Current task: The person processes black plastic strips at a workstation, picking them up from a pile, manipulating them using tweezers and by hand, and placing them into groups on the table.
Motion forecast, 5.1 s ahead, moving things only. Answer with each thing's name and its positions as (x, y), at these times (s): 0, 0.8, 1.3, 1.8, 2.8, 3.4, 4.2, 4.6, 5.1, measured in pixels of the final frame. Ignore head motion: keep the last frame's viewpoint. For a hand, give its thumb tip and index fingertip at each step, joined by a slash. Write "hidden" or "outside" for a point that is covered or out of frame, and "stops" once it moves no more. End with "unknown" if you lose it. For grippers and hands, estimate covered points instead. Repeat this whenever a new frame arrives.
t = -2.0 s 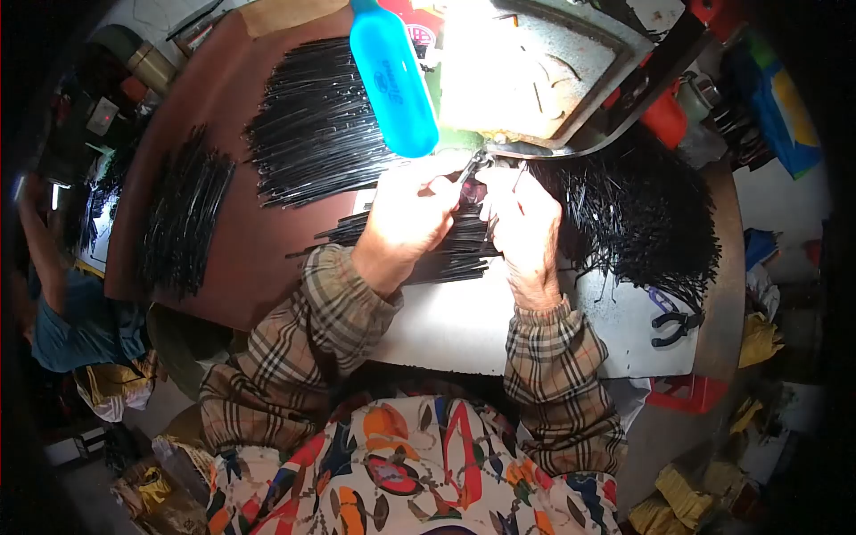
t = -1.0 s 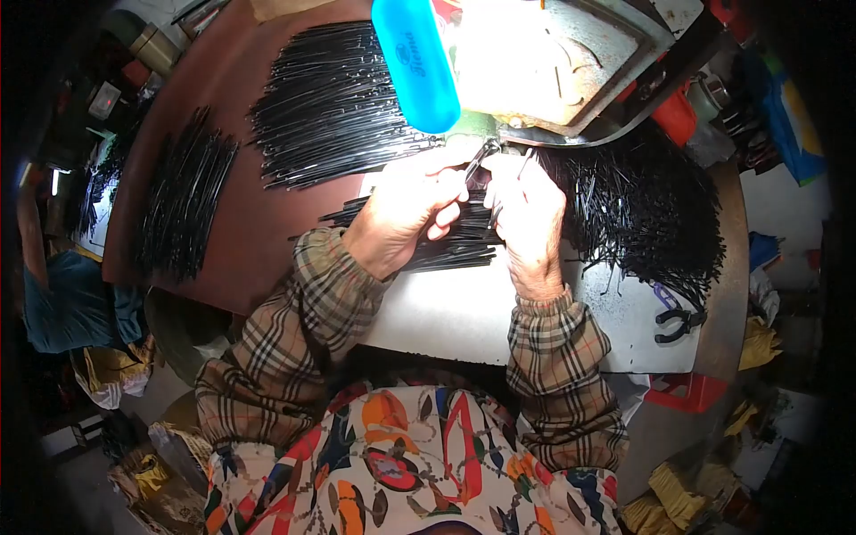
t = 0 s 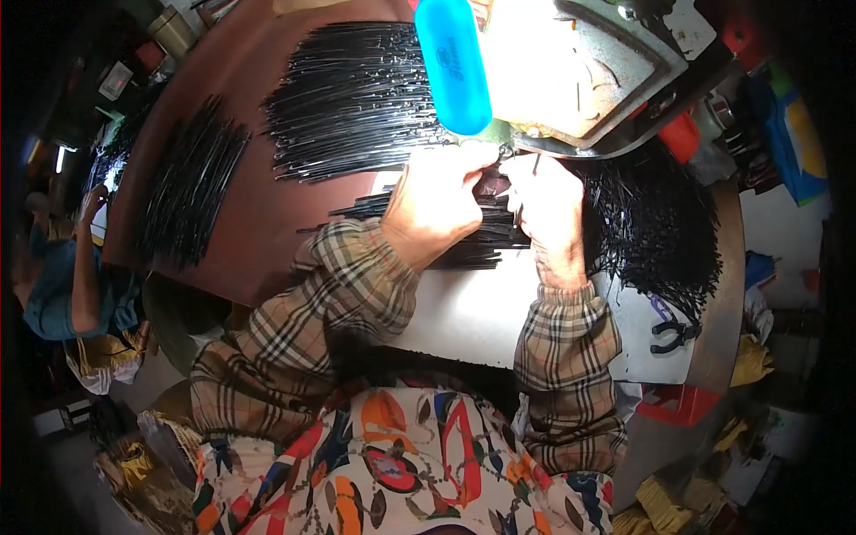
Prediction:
long black hinged strip: (487, 169) hidden hidden (461, 179) hidden hidden (439, 198) (459, 250) (461, 244)
left hand: (476, 176)/(499, 145) (476, 186)/(490, 168) (474, 184)/(491, 164) (453, 180)/(463, 182) (492, 134)/(488, 150) (486, 130)/(472, 153) (446, 208)/(451, 196) (446, 201)/(453, 184) (491, 208)/(492, 189)
right hand: (519, 167)/(511, 173) (514, 171)/(507, 178) (515, 175)/(504, 180) (523, 178)/(521, 176) (549, 157)/(543, 142) (548, 163)/(541, 147) (545, 255)/(543, 254) (636, 282)/(642, 278) (656, 270)/(657, 264)

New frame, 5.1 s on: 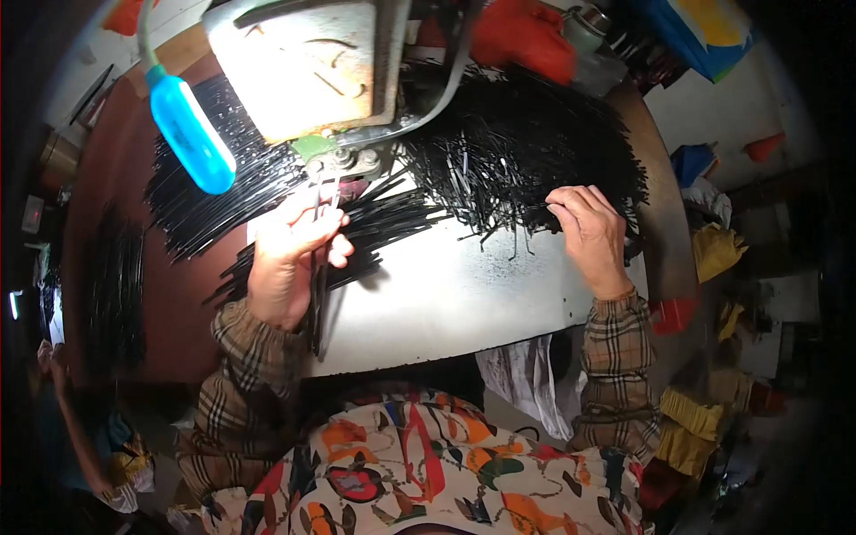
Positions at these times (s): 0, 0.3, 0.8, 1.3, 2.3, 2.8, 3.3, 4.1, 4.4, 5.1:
long black hinged strip: (321, 265) (323, 264) (315, 263) (314, 262) (320, 240) (311, 263) (312, 259) (314, 246) (312, 246) hidden
thin black wire rod: hidden hidden (346, 274) (356, 273) (369, 262) (368, 266) (347, 266) (354, 262) (351, 264) hidden
left hand: (332, 221)/(337, 199) (339, 209)/(338, 182) (331, 207)/(330, 174) (332, 207)/(338, 190) (339, 182)/(345, 174) (318, 228)/(331, 226) (321, 269)/(330, 265) (323, 248)/(331, 253) (323, 254)/(330, 253) (166, 282)/(160, 261)
right hand: (557, 204)/(555, 198) (486, 174)/(483, 171) (348, 185)/(344, 185) (344, 189)/(344, 190) (354, 166)/(342, 172) (355, 165)/(341, 167) (356, 177)/(341, 171) (359, 165)/(337, 165) (358, 167)/(340, 172) (343, 178)/(331, 180)

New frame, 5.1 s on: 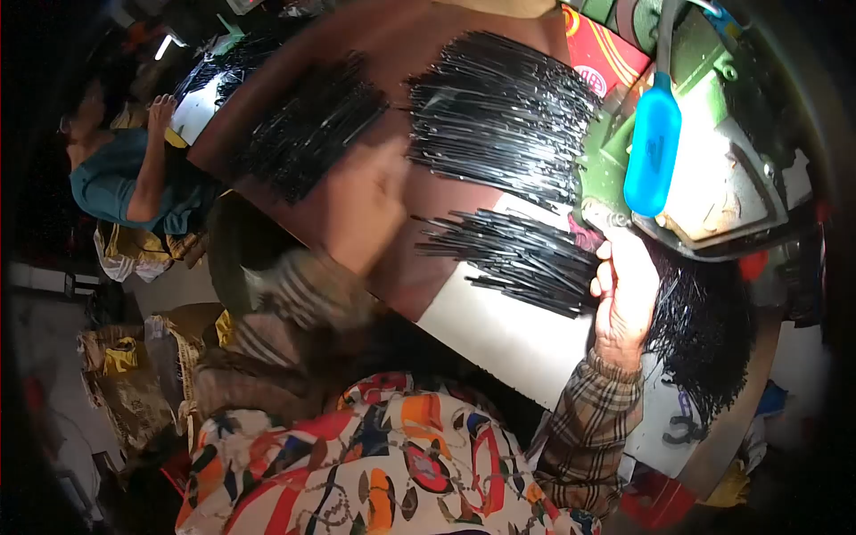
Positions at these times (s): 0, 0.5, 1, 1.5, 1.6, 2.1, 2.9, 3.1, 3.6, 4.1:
short black strip: hidden hidden hidden hidden hidden (548, 307) (539, 294) (537, 301) (531, 290) (561, 324)
short black strip: hidden hidden hidden hidden hidden hidden (551, 289) (561, 308) (561, 320) (561, 320)
left hand: (406, 170)/(410, 148) (340, 152)/(356, 119) (397, 109)/(408, 102) (445, 164)/(455, 147) (453, 194)/(460, 181) (529, 312)/(523, 306) (548, 302)/(547, 305) (548, 301)/(540, 307) (541, 294)/(539, 298) (550, 336)/(555, 336)
right hand: (623, 243)/(610, 234) (614, 265)/(611, 259) (610, 270)/(609, 265) (553, 316)/(564, 309) (553, 321)/(565, 315) (566, 322)/(574, 321) (562, 313)/(560, 309) (571, 318)/(573, 310) (642, 347)/(646, 341) (667, 326)/(672, 328)

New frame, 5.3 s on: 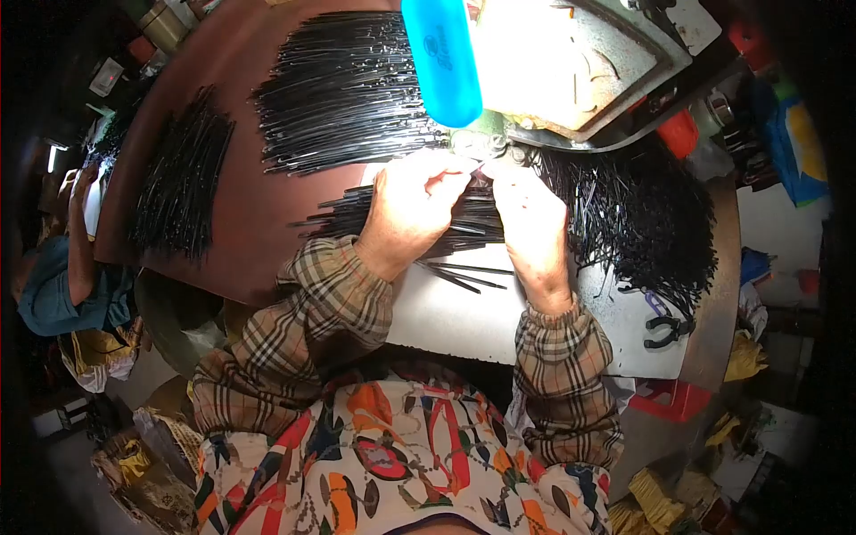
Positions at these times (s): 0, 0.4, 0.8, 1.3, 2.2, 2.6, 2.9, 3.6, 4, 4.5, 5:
short black strip: (475, 170) (484, 150) (489, 168) (489, 165) (509, 227) (548, 249) (558, 254) (572, 268) (533, 263) (548, 257) (537, 217)
left hand: (462, 179)/(467, 169) (472, 155)/(477, 150) (470, 156)/(481, 142) (470, 157)/(478, 148) (491, 207)/(491, 204) (503, 272)/(505, 245) (448, 300)/(471, 282) (447, 301)/(466, 290) (418, 271)/(449, 252) (368, 154)/(375, 142) (410, 161)/(425, 149)
right hand: (501, 184)/(493, 174) (510, 168)/(503, 162) (519, 165)/(504, 162) (516, 167)/(508, 162) (538, 246)/(537, 212) (561, 240)/(558, 226) (565, 240)/(561, 230) (570, 249)/(564, 240) (523, 244)/(520, 232) (545, 234)/(541, 236) (516, 201)/(505, 189)

